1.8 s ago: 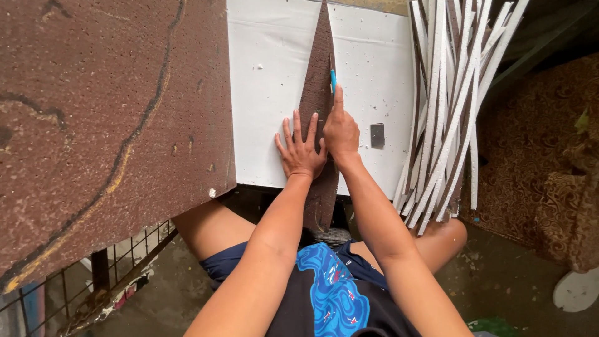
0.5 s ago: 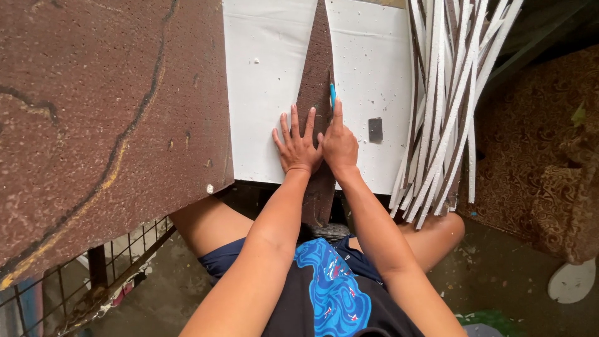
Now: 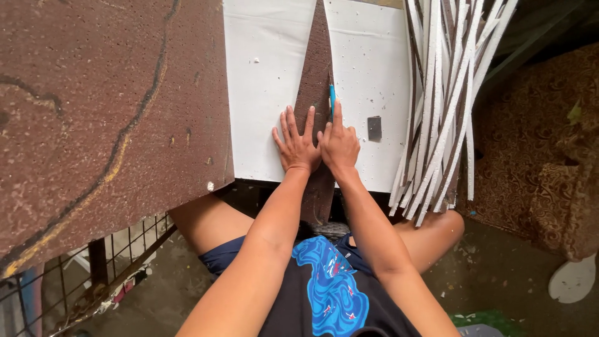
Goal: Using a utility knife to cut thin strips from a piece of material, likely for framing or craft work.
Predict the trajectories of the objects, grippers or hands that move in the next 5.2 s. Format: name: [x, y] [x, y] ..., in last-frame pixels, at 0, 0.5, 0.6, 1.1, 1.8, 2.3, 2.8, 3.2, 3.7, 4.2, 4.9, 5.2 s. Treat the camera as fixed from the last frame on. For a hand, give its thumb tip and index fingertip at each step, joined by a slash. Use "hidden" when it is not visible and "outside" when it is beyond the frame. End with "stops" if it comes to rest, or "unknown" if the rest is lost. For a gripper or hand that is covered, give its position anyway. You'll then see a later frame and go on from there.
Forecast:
blue utility knife: [332, 96] [336, 87] [335, 81] [333, 76] [330, 75] [331, 81] [332, 86] [333, 91] [334, 96] stops
left hand: [319, 135]/[312, 109] [318, 124]/[308, 98] [314, 119]/[308, 91] [303, 146]/[310, 100] [306, 142]/[307, 99] [306, 136]/[306, 99] [308, 133]/[306, 99] [308, 128]/[307, 98] [308, 128]/[306, 98] [308, 128]/[307, 98] [307, 135]/[307, 99] [313, 155]/[306, 97]
right hand: [328, 127]/[338, 99] [331, 112]/[338, 86] [333, 107]/[338, 81] [333, 105]/[338, 77] [329, 107]/[335, 79] [331, 110]/[336, 83] [332, 116]/[337, 89] [334, 122]/[338, 95] [335, 128]/[339, 100] [335, 129]/[338, 101] stops

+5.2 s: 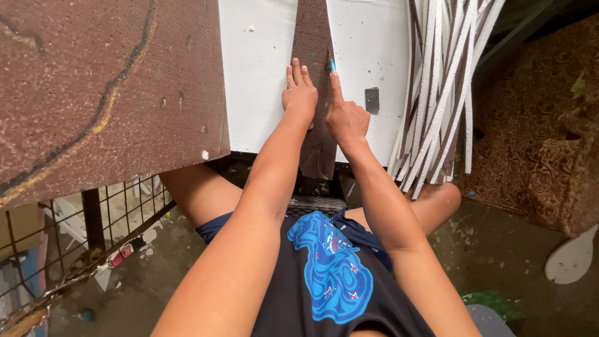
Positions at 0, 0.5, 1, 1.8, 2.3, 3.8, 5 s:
blue utility knife: [333, 68] [334, 74] [335, 81] [336, 92] [338, 94] [339, 95] [337, 72]
left hand: [310, 128]/[302, 67] [310, 128]/[302, 68] [309, 129]/[302, 68] [309, 128]/[302, 68] [314, 127]/[306, 64] [231, 198]/[228, 195] [305, 123]/[300, 94]
right hand: [334, 103]/[334, 72] [337, 109]/[336, 79] [339, 116]/[337, 86] [340, 125]/[339, 97] [341, 130]/[341, 100] [338, 128]/[338, 101] [334, 100]/[340, 73]

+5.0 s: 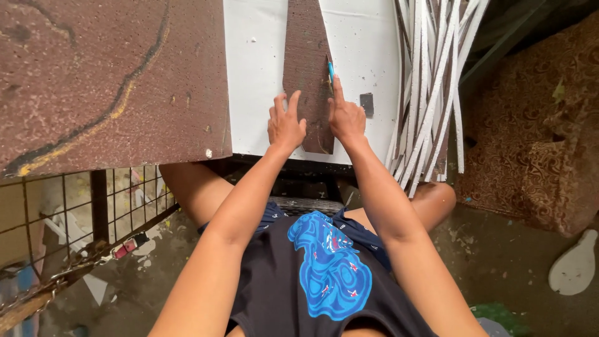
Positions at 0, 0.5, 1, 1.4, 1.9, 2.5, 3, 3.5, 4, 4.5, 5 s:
blue utility knife: [331, 73] [330, 72] [329, 72] [330, 76] [332, 80] [330, 85] [330, 88] [330, 93] [330, 99] [331, 105] [331, 110]
left hand: [303, 122]/[298, 94] [307, 134]/[303, 84] stops
right hand: [330, 100]/[335, 75] [331, 100]/[333, 74] [333, 103]/[333, 76] [333, 105]/[334, 79] [334, 108]/[336, 82] [331, 114]/[334, 89] [330, 117]/[333, 91] [330, 123]/[333, 97] [328, 129]/[333, 104] [330, 133]/[336, 109] [330, 139]/[336, 115]

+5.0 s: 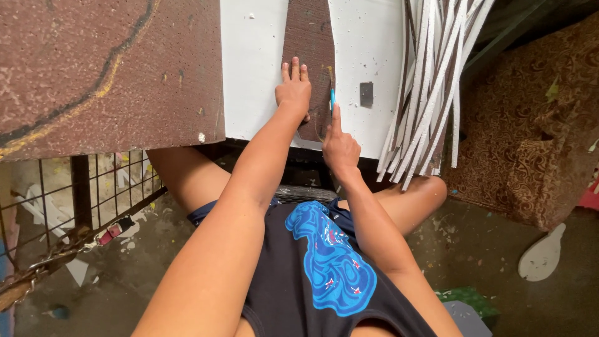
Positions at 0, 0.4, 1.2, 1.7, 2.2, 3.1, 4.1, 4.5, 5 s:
blue utility knife: [332, 99] [332, 105] [333, 114] [333, 121] [332, 131] [330, 144] [328, 163] [328, 182] [352, 65]
right hand: [329, 129]/[337, 104] [328, 133]/[337, 109] [328, 143]/[338, 119] [327, 149]/[338, 125] [326, 158]/[338, 133] [324, 170]/[336, 144] [324, 188]/[335, 162] [328, 203]/[334, 180] [352, 85]/[358, 69]

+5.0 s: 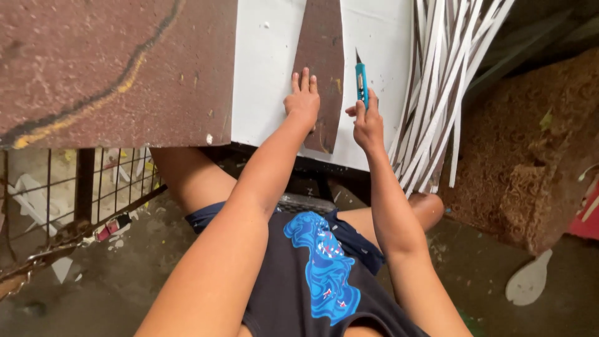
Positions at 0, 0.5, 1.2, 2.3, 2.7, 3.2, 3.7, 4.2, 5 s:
blue utility knife: [361, 81] [350, 46] [350, 47] [343, 56] [344, 71] [345, 86] [344, 101] [343, 122] [337, 154]
left hand: [307, 129]/[313, 80] [310, 130]/[312, 80] [309, 130]/[313, 82] [307, 124]/[314, 81] [308, 117]/[315, 79] [308, 116]/[315, 79] [313, 128]/[313, 77] stops
right hand: [359, 101]/[366, 86] [355, 64]/[355, 53] [356, 63]/[354, 53] [344, 82]/[347, 61] [345, 97]/[349, 75] [343, 111]/[349, 89] [343, 125]/[350, 104] [341, 145]/[349, 125] [334, 176]/[344, 155]

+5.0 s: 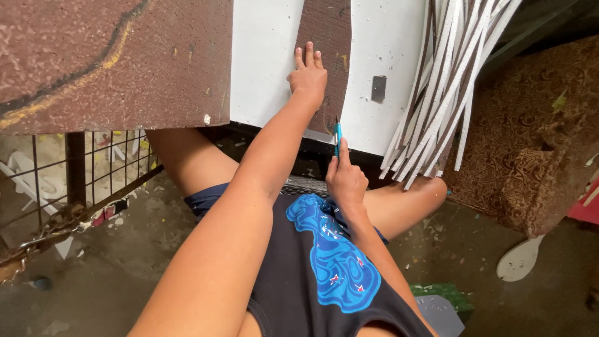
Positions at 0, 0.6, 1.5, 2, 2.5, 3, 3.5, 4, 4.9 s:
tapered brown foam piece: [326, 26] [327, 26] [329, 41] [326, 52] [327, 54] [329, 47] stops
blue utility knife: [338, 137] [337, 171] [358, 99] [361, 77] [364, 42] [355, 15] [353, 13] [353, 13] [347, 9]
left hand: [311, 105]/[315, 52] [313, 107]/[316, 51] [309, 104]/[303, 67] [307, 118]/[300, 83] [307, 94]/[314, 54] [314, 82]/[314, 58] stops
right hand: [334, 160]/[344, 138] [341, 186]/[343, 166] [357, 116]/[354, 112] [360, 96]/[359, 91] [364, 62]/[369, 47] [357, 34]/[362, 17] [354, 33]/[359, 15] [353, 33]/[359, 15] [345, 36]/[350, 13]

